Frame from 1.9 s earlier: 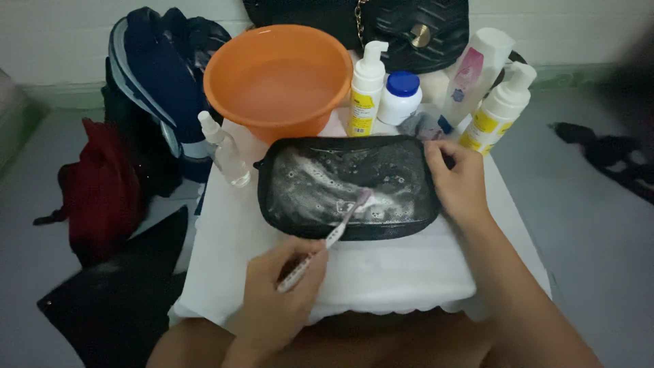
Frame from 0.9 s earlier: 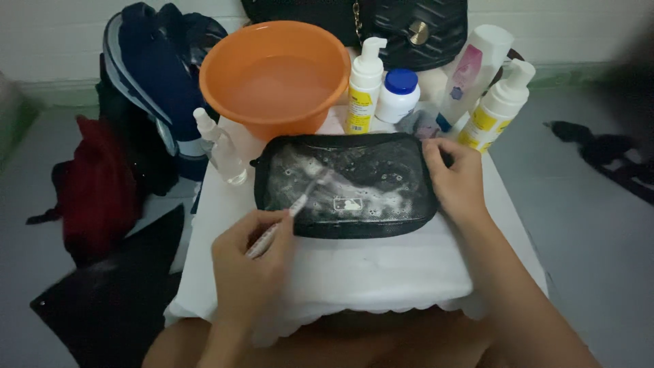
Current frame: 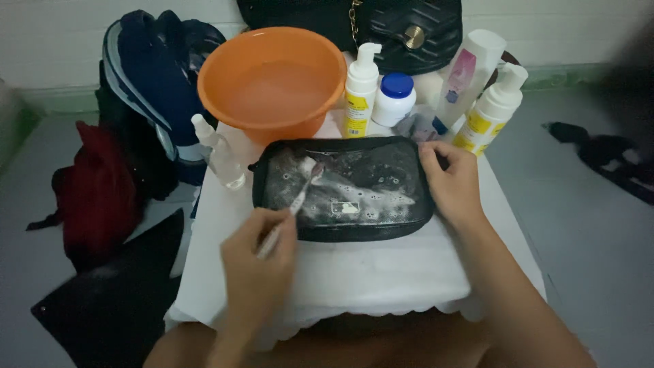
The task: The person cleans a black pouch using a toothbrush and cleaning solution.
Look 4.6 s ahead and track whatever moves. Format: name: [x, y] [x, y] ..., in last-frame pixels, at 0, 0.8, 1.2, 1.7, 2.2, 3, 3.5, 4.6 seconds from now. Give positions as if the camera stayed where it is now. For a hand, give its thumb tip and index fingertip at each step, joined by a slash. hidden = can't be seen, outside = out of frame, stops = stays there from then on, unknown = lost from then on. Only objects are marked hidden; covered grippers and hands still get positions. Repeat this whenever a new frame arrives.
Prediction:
white and pink toothbrush: [292, 210] [344, 217] [349, 217] [372, 207] [349, 221] [237, 244] [244, 256] [228, 188]
left hand: [290, 227]/[291, 221] [344, 234]/[346, 229] [355, 228]/[353, 225] [372, 226]/[373, 220] [345, 239]/[349, 224] [220, 274]/[225, 255] [228, 286]/[233, 274] [216, 202]/[219, 189]

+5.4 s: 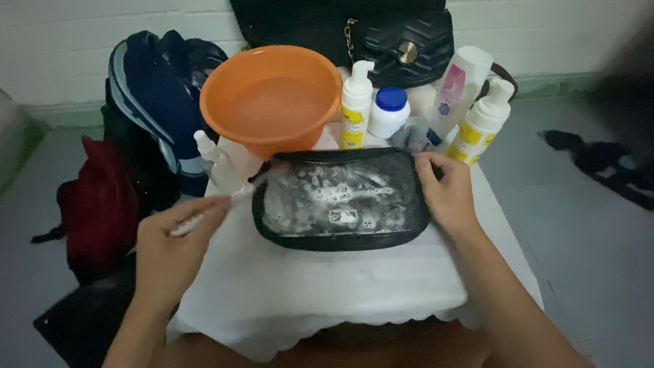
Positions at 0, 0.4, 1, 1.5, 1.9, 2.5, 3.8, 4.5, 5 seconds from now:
white and pink toothbrush: [230, 200] [233, 198] [247, 188] [245, 225] [231, 247] [228, 273] [311, 258] [338, 244] [336, 273]
left hand: [223, 209]/[225, 201] [218, 209]/[221, 201] [239, 204]/[243, 191] [234, 243]/[232, 232] [224, 265]/[219, 256] [221, 288]/[220, 278] [304, 279]/[308, 274] [344, 263]/[345, 255] [333, 291]/[338, 291]

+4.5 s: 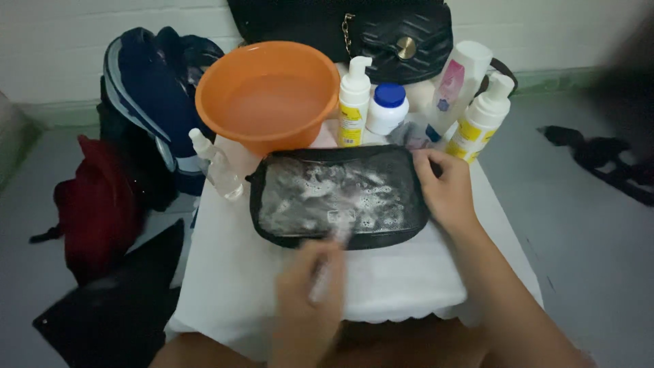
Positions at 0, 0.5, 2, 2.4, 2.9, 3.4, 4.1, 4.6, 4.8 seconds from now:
white and pink toothbrush: [334, 245] [333, 274] [399, 249] [393, 240] [399, 197] [392, 200] [395, 209] [339, 259] [330, 269]
left hand: [340, 264]/[342, 256] [330, 293]/[334, 292] [401, 272]/[400, 263] [396, 259]/[398, 256] [404, 210]/[403, 205] [394, 217]/[395, 217] [398, 221]/[397, 223] [336, 279]/[335, 268] [329, 289]/[331, 283]

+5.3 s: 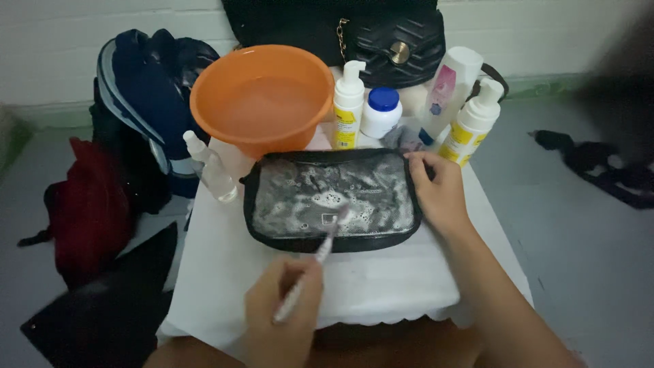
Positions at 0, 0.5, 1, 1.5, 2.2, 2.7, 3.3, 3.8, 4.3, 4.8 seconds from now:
white and pink toothbrush: [317, 260] [322, 259] [313, 270] [306, 275] [314, 277] [300, 279] [249, 297] [257, 291] [257, 286] [275, 250]
left hand: [316, 278]/[318, 276] [322, 278]/[317, 272] [313, 288]/[315, 285] [302, 294]/[302, 293] [318, 293]/[316, 287] [297, 300]/[299, 300] [250, 300]/[249, 311] [255, 310]/[256, 306] [251, 310]/[254, 307] [269, 268]/[275, 261]

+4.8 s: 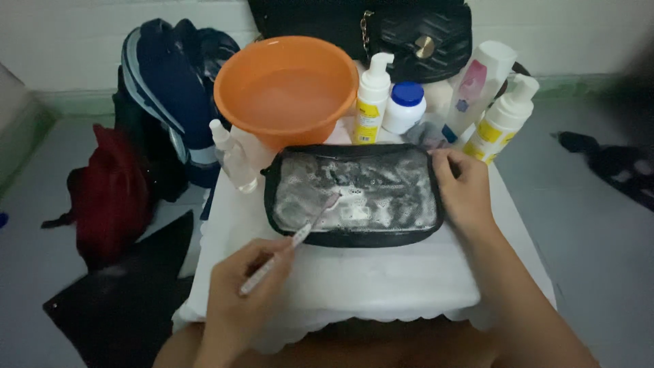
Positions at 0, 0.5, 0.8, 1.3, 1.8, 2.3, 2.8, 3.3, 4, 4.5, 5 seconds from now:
white and pink toothbrush: [294, 240] [343, 250] [335, 251] [325, 249] [364, 267] [382, 244] [376, 224] [333, 215] [368, 253] [360, 242] [365, 230]
left hand: [288, 258]/[294, 251] [339, 266]/[343, 260] [328, 268]/[333, 257] [325, 266]/[329, 261] [366, 277]/[369, 271] [381, 262]/[387, 257] [378, 241]/[379, 236] [335, 237]/[332, 222] [367, 271]/[371, 268] [361, 259]/[360, 254] [369, 247]/[368, 242]

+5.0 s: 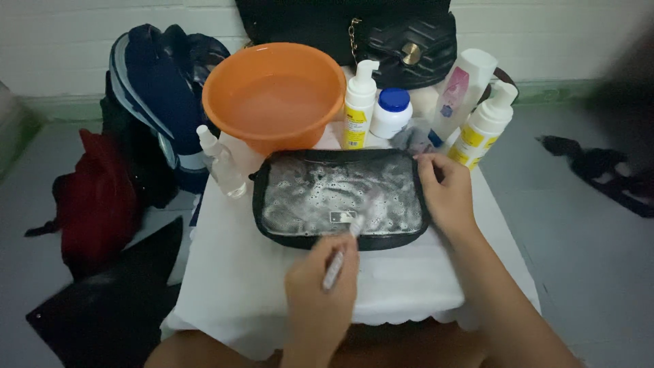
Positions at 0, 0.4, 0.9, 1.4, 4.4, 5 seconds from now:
white and pink toothbrush: [353, 235] [380, 236] [360, 208] [333, 224] [306, 233] [307, 231]
left hand: [357, 252]/[355, 247] [382, 250]/[385, 246] [364, 223]/[364, 218] [335, 244]/[329, 233] [303, 246]/[302, 232] [305, 246]/[309, 239]
right hand: [421, 161]/[413, 161] [419, 160]/[411, 162] [423, 161]/[415, 162] [422, 162]/[415, 162] outside [449, 165]/[428, 169]

